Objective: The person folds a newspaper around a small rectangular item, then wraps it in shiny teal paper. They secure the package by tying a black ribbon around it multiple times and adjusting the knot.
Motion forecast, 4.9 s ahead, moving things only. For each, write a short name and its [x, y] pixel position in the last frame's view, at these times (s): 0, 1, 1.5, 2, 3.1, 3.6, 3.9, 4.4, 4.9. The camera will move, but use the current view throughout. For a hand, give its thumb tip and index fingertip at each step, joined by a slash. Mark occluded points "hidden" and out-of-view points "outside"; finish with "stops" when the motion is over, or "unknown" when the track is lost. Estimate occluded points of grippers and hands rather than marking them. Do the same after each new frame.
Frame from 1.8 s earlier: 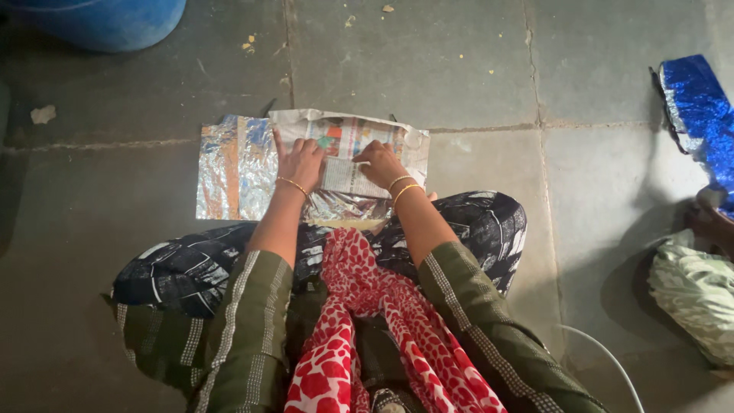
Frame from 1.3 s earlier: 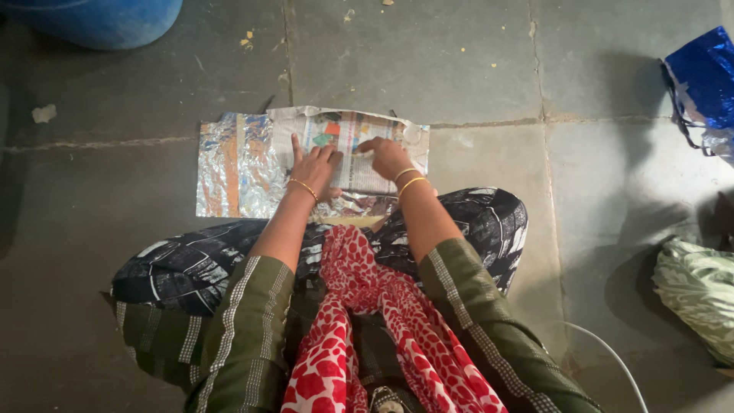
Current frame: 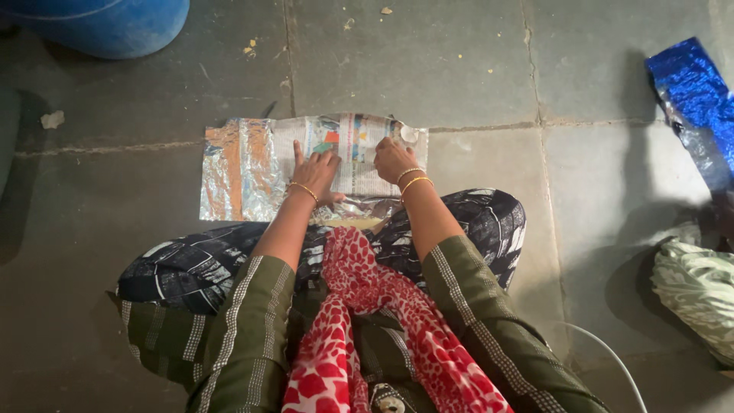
left hand: [341, 200]/[337, 158] [345, 198]/[338, 156] [341, 191]/[334, 159] [326, 176]/[324, 160] [327, 173]/[316, 152] [318, 161]/[319, 150] [317, 164]/[317, 157] [303, 167]/[316, 145] [303, 162]/[317, 154]
right hand: [379, 164]/[377, 158] [361, 196]/[357, 161] [361, 188]/[358, 155] [359, 177]/[359, 158] [363, 168]/[361, 151] [363, 157]/[358, 150] [368, 160]/[360, 156] [373, 155]/[372, 155] [376, 154]/[382, 157]

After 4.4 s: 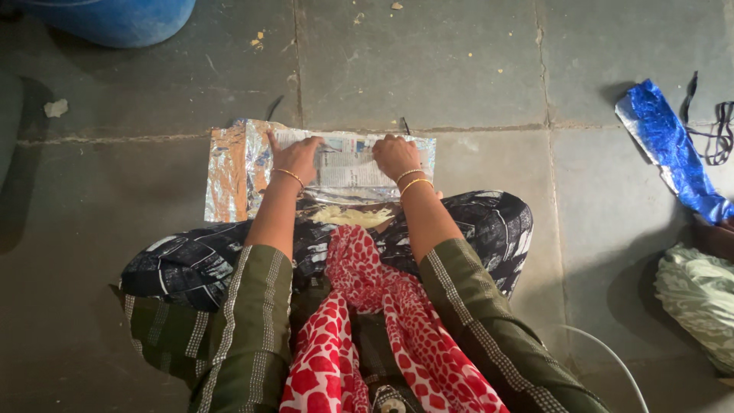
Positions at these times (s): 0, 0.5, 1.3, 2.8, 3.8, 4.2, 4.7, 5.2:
left hand: [306, 162]/[320, 141] [306, 157]/[320, 150] [335, 189]/[319, 148] [325, 192]/[321, 150] stops
right hand: [376, 153]/[376, 152] [380, 151]/[385, 154] [383, 156]/[379, 157] [390, 149]/[397, 143] [400, 145]/[415, 137] [397, 151]/[414, 146] [415, 146]/[407, 143] [432, 132]/[439, 129]

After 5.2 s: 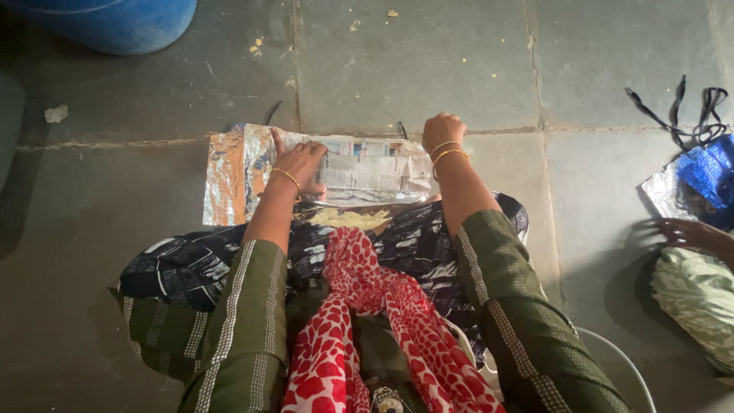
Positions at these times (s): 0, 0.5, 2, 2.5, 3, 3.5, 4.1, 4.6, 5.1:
newspaper sheet: [350, 164] [350, 164] [345, 163] [347, 162] [346, 157] [346, 155] [346, 156] [346, 112] [413, 81]
shiny foil wrapping sheet: [318, 174] [318, 174] [318, 174] [318, 174] [318, 174] [318, 174] [318, 174] [308, 175] [300, 151]
left hand: [320, 192]/[322, 151] [321, 192]/[323, 151] [322, 195]/[319, 153] [338, 186]/[317, 145] [338, 183]/[338, 158] [334, 165]/[333, 153] [329, 158]/[334, 150] [346, 175]/[344, 172] [333, 174]/[335, 150]
right hand: [429, 133]/[435, 130] [431, 129]/[433, 124] [371, 193]/[363, 157] [370, 190]/[363, 154] [370, 182]/[362, 154] [361, 172]/[365, 150] [363, 171]/[358, 145] [374, 142]/[382, 124] [403, 102]/[414, 95]

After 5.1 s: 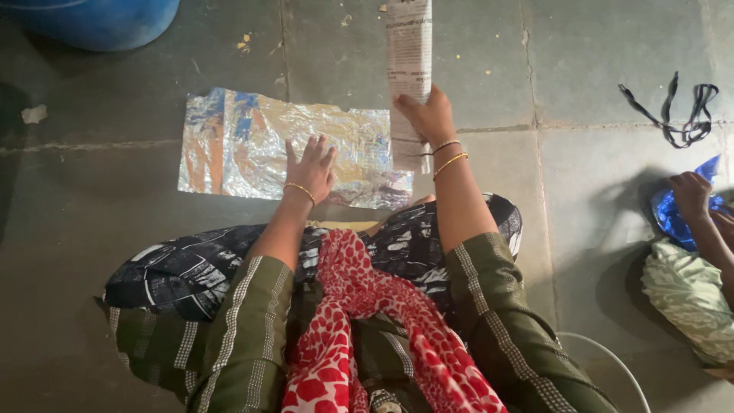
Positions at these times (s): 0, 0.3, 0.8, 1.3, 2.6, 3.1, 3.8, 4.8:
newspaper sheet: [409, 78] [398, 97] [385, 103] [329, 102] [350, 126] [372, 143] [368, 151] [349, 160]
shiny foil wrapping sheet: [296, 149] [297, 149] [308, 156] [322, 155] stops
left hand: [330, 172]/[331, 148] [334, 191]/[337, 177] [330, 186]/[330, 177] [343, 139]/[336, 120] [353, 151]/[345, 135] [369, 168]/[362, 147] [369, 168]/[358, 145] [358, 156]/[349, 136]
right hand: [399, 99]/[411, 92] [385, 107]/[390, 100] [375, 116]/[382, 108] [356, 132]/[357, 113] [390, 91]/[386, 74] [387, 104]/[375, 88] [380, 106]/[376, 88] [350, 127]/[348, 101]

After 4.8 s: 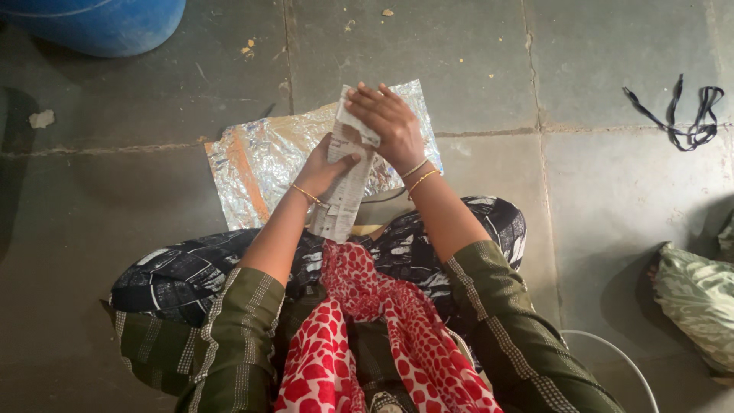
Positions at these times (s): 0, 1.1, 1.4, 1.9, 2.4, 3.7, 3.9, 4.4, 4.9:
newspaper sheet: [349, 161] [330, 147] [328, 145] [336, 142] [333, 160] [332, 153] [330, 155] [329, 158] [328, 150]
left hand: [358, 157]/[348, 138] [338, 139]/[329, 120] [336, 136]/[326, 114] [329, 128]/[319, 106] [298, 87]/[302, 76] [329, 105]/[322, 102] [324, 111]/[321, 106] [327, 124]/[324, 115] [313, 118]/[309, 113]
right hand: [348, 128]/[346, 102] [347, 124]/[348, 113] [346, 113]/[366, 93] [352, 118]/[343, 124] [346, 129]/[338, 137] [345, 123]/[335, 128] [342, 129]/[332, 128] [338, 135]/[333, 128] [353, 126]/[354, 105]

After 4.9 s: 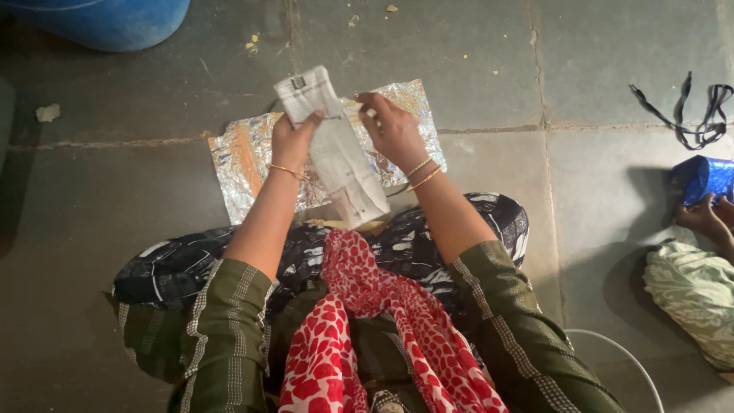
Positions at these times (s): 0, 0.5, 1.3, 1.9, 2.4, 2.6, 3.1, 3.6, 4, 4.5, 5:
newspaper sheet: [333, 147] [317, 160] [312, 144] [319, 158] [317, 149] [318, 143] [310, 133] [313, 136] [314, 148] [318, 144] [348, 133]
left hand: [318, 115]/[314, 109] [311, 123]/[313, 119] [307, 113]/[303, 101] [317, 126]/[319, 119] [313, 122]/[314, 114] [314, 121]/[314, 111] [303, 114]/[294, 103] [307, 118]/[291, 106] [301, 133]/[280, 125] [320, 142]/[299, 136] [340, 135]/[326, 121]
right hand: [358, 123]/[360, 101] [320, 198]/[299, 174] [314, 216]/[305, 200] [320, 214]/[298, 211] [311, 213]/[304, 205] [309, 207]/[316, 196] [316, 179]/[337, 116] [320, 168]/[341, 124] [329, 148]/[350, 141] [326, 173]/[324, 132] [349, 159]/[348, 139]

